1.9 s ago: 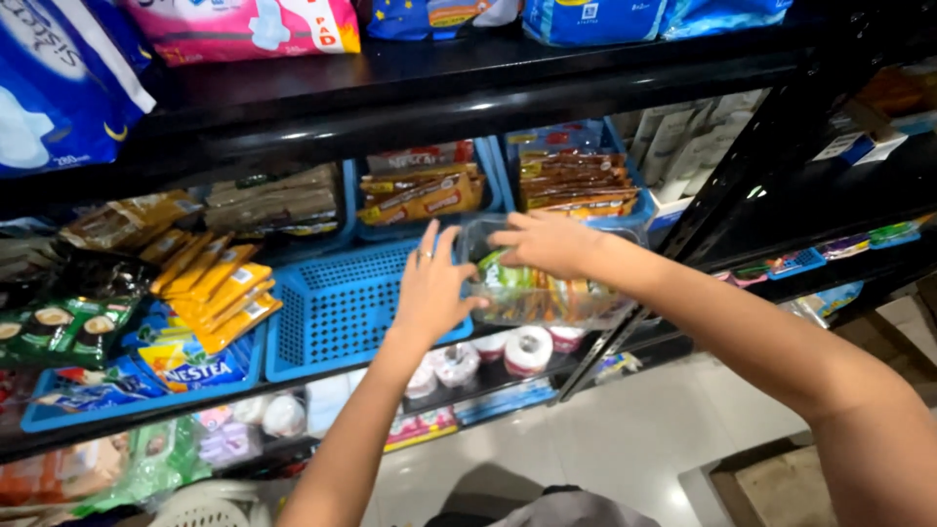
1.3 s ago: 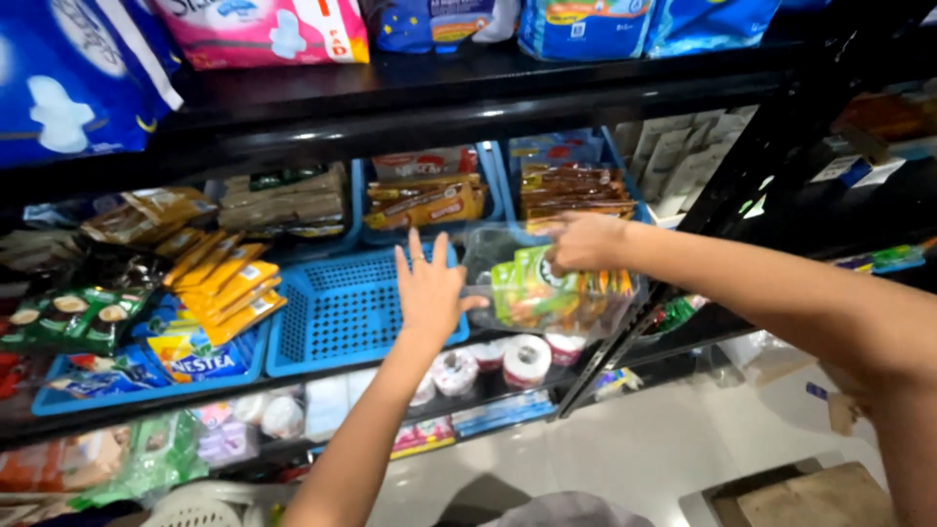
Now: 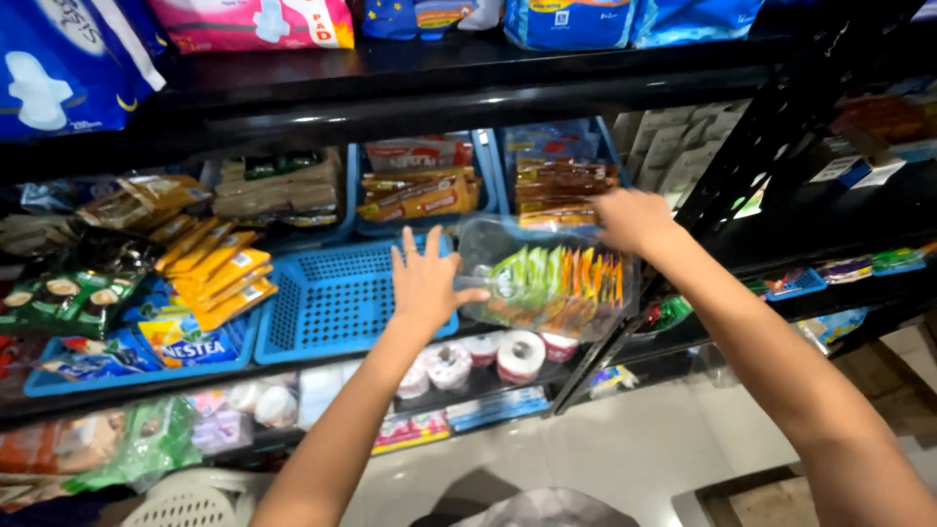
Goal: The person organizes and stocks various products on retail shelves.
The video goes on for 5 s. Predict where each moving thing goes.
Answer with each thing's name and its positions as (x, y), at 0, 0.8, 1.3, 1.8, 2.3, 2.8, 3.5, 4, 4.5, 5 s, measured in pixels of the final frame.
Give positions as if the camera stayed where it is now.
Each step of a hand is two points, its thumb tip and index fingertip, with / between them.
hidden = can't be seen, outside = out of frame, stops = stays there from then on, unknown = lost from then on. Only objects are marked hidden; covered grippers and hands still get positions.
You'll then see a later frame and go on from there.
left hand: (485, 299)/(453, 269) (483, 281)/(455, 272) (474, 284)/(449, 271) (481, 291)/(453, 282) (485, 291)/(456, 281) (485, 286)/(457, 282) (416, 342)/(419, 339) (477, 352)/(444, 286) (488, 307)/(470, 292) (472, 303)/(463, 289)
right hand: (596, 229)/(600, 214) (629, 186)/(643, 176) (616, 181)/(628, 170) (610, 139)/(618, 134) (599, 135)/(604, 123) (588, 131)/(592, 124) (590, 237)/(584, 215) (560, 225)/(552, 209) (566, 240)/(573, 218) (607, 279)/(595, 252)

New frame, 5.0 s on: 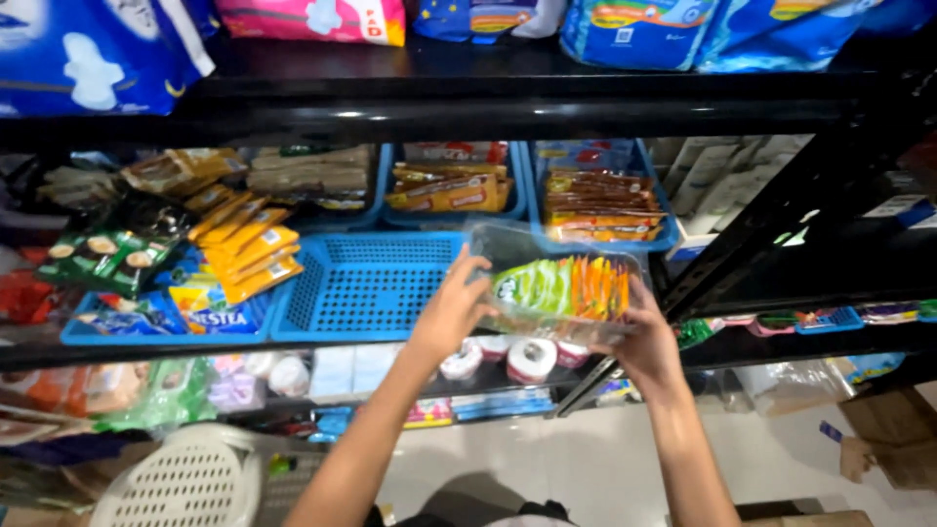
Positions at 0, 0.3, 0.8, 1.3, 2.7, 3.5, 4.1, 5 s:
clear plastic tub of green and orange sachets: (556, 287) (560, 289) (601, 375) (534, 329) (567, 278) (574, 280) (544, 284) (544, 284)
left hand: (492, 311)/(484, 296) (491, 315)/(487, 305) (554, 467)/(550, 456) (591, 417)/(580, 411) (551, 326)/(522, 276) (419, 285)/(383, 232) (123, 258)/(103, 226) (378, 343)/(385, 331)
right hand: (634, 304)/(624, 272) (635, 338)/(631, 279) (699, 364)/(673, 319) (551, 253)/(522, 241) (630, 336)/(680, 307) (594, 334)/(661, 309) (357, 267)/(358, 255) (448, 243)/(442, 233)

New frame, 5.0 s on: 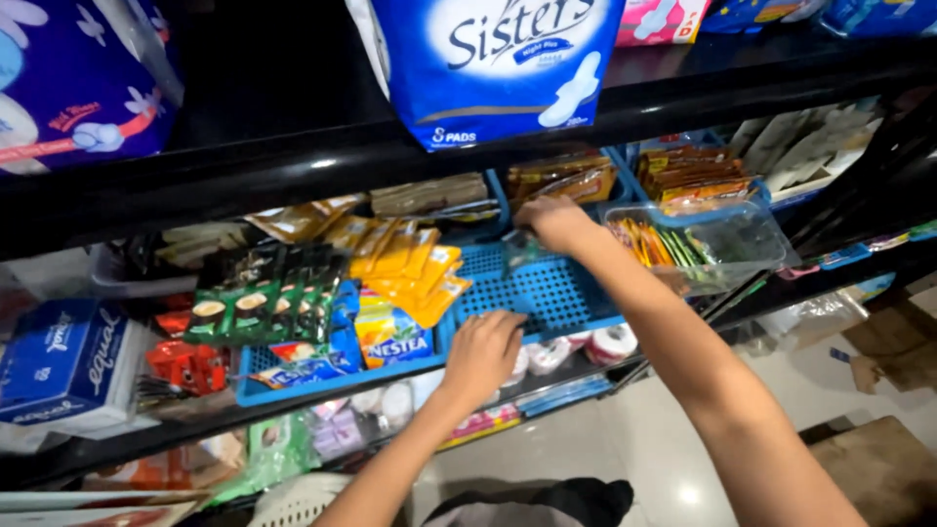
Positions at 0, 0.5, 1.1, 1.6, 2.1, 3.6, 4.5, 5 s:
small bunch of dark green coffee sachets: (527, 249) (482, 249) (483, 257) (483, 257) (483, 257) hidden hidden hidden
bunch of dark green coffee sachets: (293, 293) (293, 293) (293, 293) (290, 243) (511, 245) (487, 260) (492, 250) (492, 250)
thick stack of dark green coffee sachets: (246, 296) (246, 296) (246, 296) (263, 306) (260, 304) (289, 298) (513, 292) (520, 299)
left hand: (520, 336)/(522, 324) (521, 328)/(493, 289) (520, 353)/(523, 328) (260, 306)/(234, 288) (219, 299)/(154, 264) (296, 290)/(235, 279) (493, 307)/(466, 298) (488, 306)/(478, 302)
right hand: (530, 237)/(522, 229) (483, 234)/(470, 219) (284, 291)/(302, 226) (304, 212)/(307, 199) (527, 217)/(524, 207) (505, 285)/(522, 256) (537, 306)/(532, 291) (536, 302)/(540, 287)

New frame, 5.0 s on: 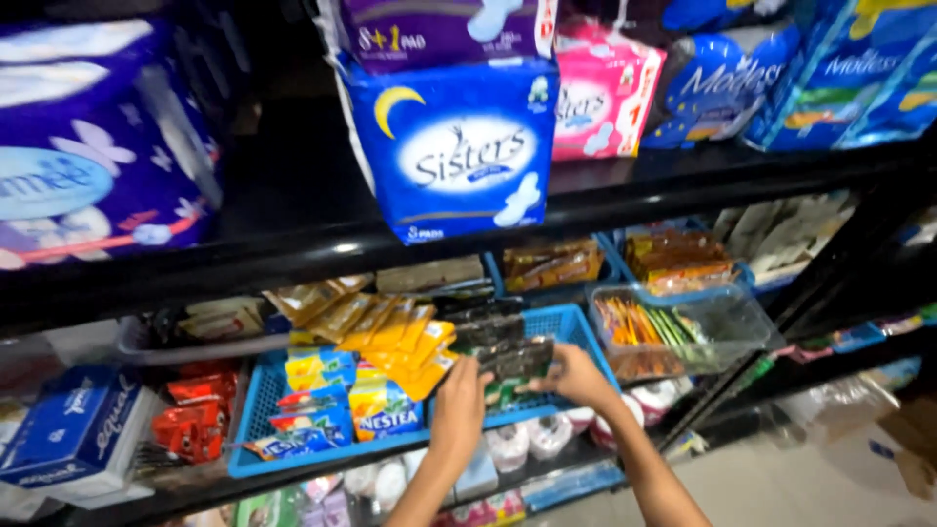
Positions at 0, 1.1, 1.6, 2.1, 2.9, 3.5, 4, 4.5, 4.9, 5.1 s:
thick stack of dark green coffee sachets: (512, 369) (481, 335) (487, 327) (487, 327) (487, 327) (503, 339) (487, 335) (479, 333) (498, 339) (506, 345)
few dark green coffee sachets: hidden hidden (427, 220) (451, 199) (483, 301) (506, 330) (488, 336) (480, 340) (498, 346) (503, 352)
left hand: (486, 376)/(477, 372) (509, 396)/(509, 379) unknown
right hand: (535, 375)/(539, 359) (472, 249)/(477, 230) (439, 165)/(442, 153) (474, 169)/(475, 167) (502, 324)/(525, 282) (537, 317)/(537, 316) (523, 319)/(515, 314) (498, 367)/(508, 315) (502, 357)/(518, 302) (516, 341)/(545, 291)

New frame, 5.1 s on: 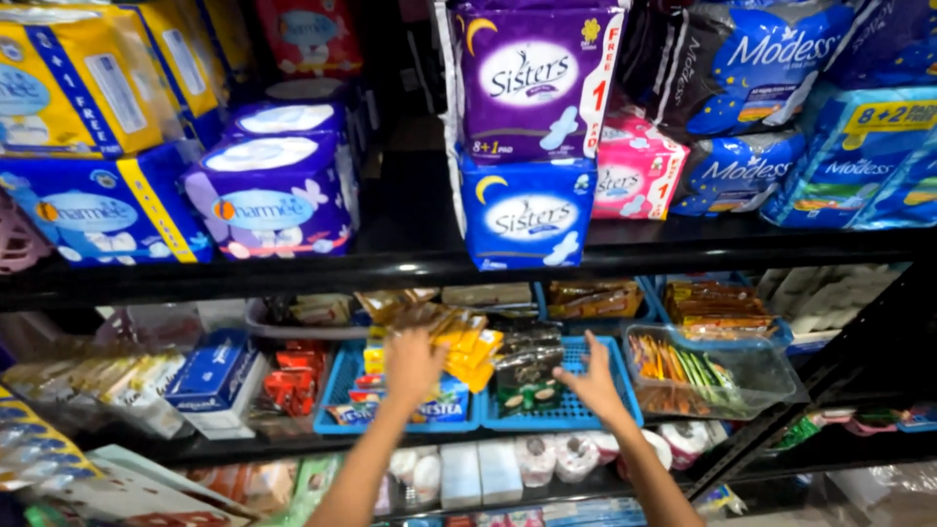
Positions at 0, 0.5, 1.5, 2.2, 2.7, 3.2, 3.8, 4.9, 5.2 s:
bunch of yellow sachets: (439, 334) (487, 341) (577, 347) hidden hidden hidden hidden hidden hidden
bunch of yellow sachets: hidden hidden (470, 344) (522, 346) (549, 348) (580, 351) (568, 348) hidden hidden
bunch of yellow sachets: hidden hidden hidden hidden (452, 335) (454, 329) (453, 323) (571, 357) (572, 363)
left hand: (443, 344)/(427, 329) (446, 332)/(453, 333) (493, 374)/(492, 355) (492, 323)/(494, 322) (567, 366)/(565, 356) (475, 357)/(455, 327) (445, 331)/(448, 314) (483, 370)/(462, 333) (477, 366)/(458, 332)
right hand: (554, 375)/(587, 332) (529, 369)/(526, 343) (578, 313)/(574, 308) (526, 334)/(533, 324) (579, 360)/(579, 325) (576, 340)/(580, 340) (569, 338)/(573, 313) (570, 345)/(561, 333) (566, 392)/(573, 358)

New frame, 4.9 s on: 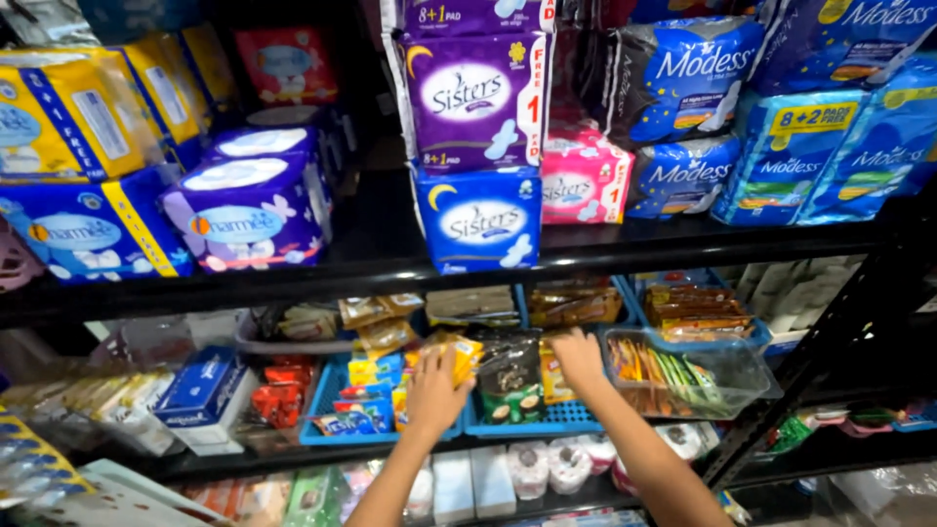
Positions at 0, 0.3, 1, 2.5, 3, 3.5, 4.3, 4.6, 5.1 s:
bunch of yellow sachets: (436, 351) (442, 353) (431, 321) (564, 366) (570, 391) (570, 391) hidden hidden hidden
bunch of yellow sachets: (458, 359) (458, 359) (458, 359) (456, 365) (511, 353) (559, 361) (573, 368) (566, 366) (566, 364)
yellow sachet: hidden hidden hidden (453, 372) (453, 372) (453, 372) (453, 372) (453, 372) (426, 337)
left hand: (471, 382)/(449, 345) (464, 378)/(446, 345) (429, 345)/(433, 330) (455, 375)/(436, 347) (479, 340)/(482, 337) (534, 391)/(527, 371) (535, 412)/(523, 417) (524, 412)/(515, 413) (423, 358)/(428, 336)
right hand: (558, 355)/(550, 344) (556, 404)/(562, 369) (565, 375)/(569, 374) (567, 363)/(569, 350) (553, 341)/(541, 333) (561, 353)/(564, 339) (567, 401)/(575, 369) (567, 400)/(576, 368) (565, 392)/(577, 386)

